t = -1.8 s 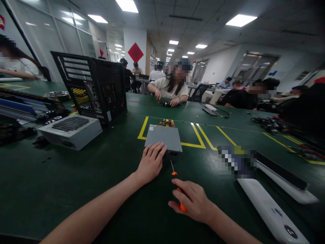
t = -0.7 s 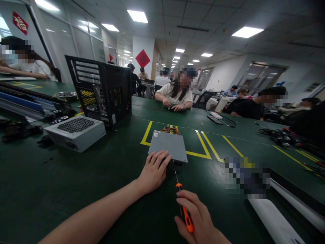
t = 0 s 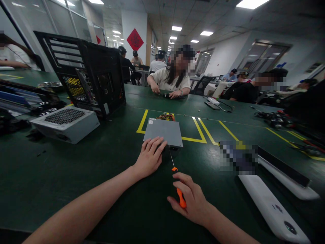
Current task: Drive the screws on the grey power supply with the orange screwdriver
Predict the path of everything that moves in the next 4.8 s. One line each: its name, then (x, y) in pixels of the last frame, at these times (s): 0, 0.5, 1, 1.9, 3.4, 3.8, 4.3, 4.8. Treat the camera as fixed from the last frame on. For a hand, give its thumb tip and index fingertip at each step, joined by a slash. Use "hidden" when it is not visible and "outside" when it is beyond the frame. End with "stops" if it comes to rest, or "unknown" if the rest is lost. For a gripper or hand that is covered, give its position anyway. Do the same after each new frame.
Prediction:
orange and black screwdriver: (177, 180) (176, 180) (177, 179) (174, 179) (200, 194) (191, 192) (190, 193) (178, 198)
right hand: (172, 196)/(172, 186) (172, 194)/(173, 190) (173, 195)/(172, 190) (179, 191)/(175, 191) (202, 199)/(208, 209) (195, 202)/(198, 211) (192, 203)/(195, 216) (178, 223)/(176, 229)

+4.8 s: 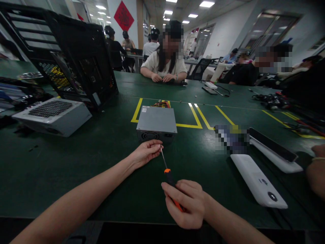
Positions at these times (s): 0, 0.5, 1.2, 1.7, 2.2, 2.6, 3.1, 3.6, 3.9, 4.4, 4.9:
orange and black screwdriver: (170, 180) (164, 182) (175, 169) (175, 165) (175, 165) (176, 163) (179, 162) (184, 158) stops
left hand: (160, 147)/(161, 143) (161, 146)/(161, 143) (160, 145)/(163, 143) (160, 146)/(164, 143) (161, 146)/(164, 143) (161, 147)/(164, 143) (161, 146)/(164, 144) (152, 140)/(158, 129) stops
right hand: (170, 201)/(167, 206) (160, 217)/(156, 197) (170, 193)/(167, 181) (171, 187)/(168, 176) (172, 187)/(168, 175) (172, 184)/(169, 173) (177, 178)/(176, 174) (181, 169)/(179, 171) (184, 167)/(180, 168) (181, 170)/(176, 172) (183, 167)/(180, 169)

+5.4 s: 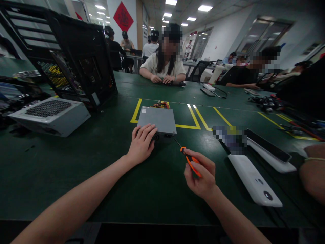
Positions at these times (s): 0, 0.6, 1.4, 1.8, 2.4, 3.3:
left hand: (153, 141)/(158, 129) (153, 141)/(158, 129) (153, 141)/(158, 129) (153, 141)/(158, 129) (153, 141)/(157, 130) (160, 147)/(172, 138)

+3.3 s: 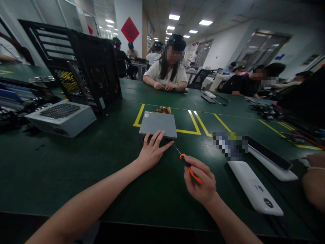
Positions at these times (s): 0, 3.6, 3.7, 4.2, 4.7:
grey power supply with coloured cables: (158, 127) hidden hidden (164, 197) (176, 183)

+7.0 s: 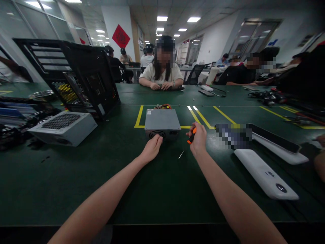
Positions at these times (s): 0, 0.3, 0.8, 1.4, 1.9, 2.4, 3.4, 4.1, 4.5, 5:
orange and black screwdriver: (190, 141) (195, 142) (197, 141) (197, 140) (192, 142) (192, 147) (182, 151) (188, 145) (188, 146) (200, 149)
left hand: (162, 138)/(162, 144) (156, 135)/(162, 139) (165, 148)/(170, 145) (157, 154)/(160, 150) (162, 151)/(162, 150) (169, 159)/(168, 153) (172, 158)/(174, 154) (170, 157)/(173, 151) (172, 157)/(173, 156) (173, 153)/(175, 155)
right hand: (196, 122)/(195, 125) (207, 123)/(204, 124) (208, 122)/(198, 132) (203, 123)/(194, 134) (195, 126)/(189, 139) (202, 133)/(193, 146) (189, 141)/(181, 155) (193, 132)/(186, 144) (193, 131)/(187, 144) (219, 135)/(204, 149)

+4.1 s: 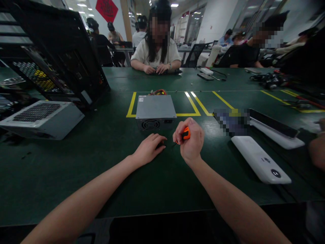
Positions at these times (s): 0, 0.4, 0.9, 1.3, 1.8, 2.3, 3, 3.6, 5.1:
orange and black screwdriver: (183, 136) (183, 137) (197, 142) (197, 143) (195, 155) (165, 166) (167, 174) (161, 156) (169, 153)
small screw: hidden hidden (169, 145) (170, 145) (167, 146) (156, 135) (154, 143) (161, 128) (162, 128)
left hand: (164, 147)/(167, 141) (166, 148)/(167, 147) (168, 144)/(170, 145) (169, 145)/(170, 146) (169, 146)/(168, 148) (156, 137)/(157, 134) (157, 141)/(154, 144) (162, 123)/(162, 128) (161, 124)/(162, 127)
right hand: (190, 120)/(181, 134) (189, 120)/(182, 135) (223, 123)/(202, 141) (220, 126)/(199, 144) (215, 153)/(189, 162) (170, 184)/(169, 164) (166, 175)/(162, 172) (160, 151)/(161, 152) (169, 150)/(167, 152)

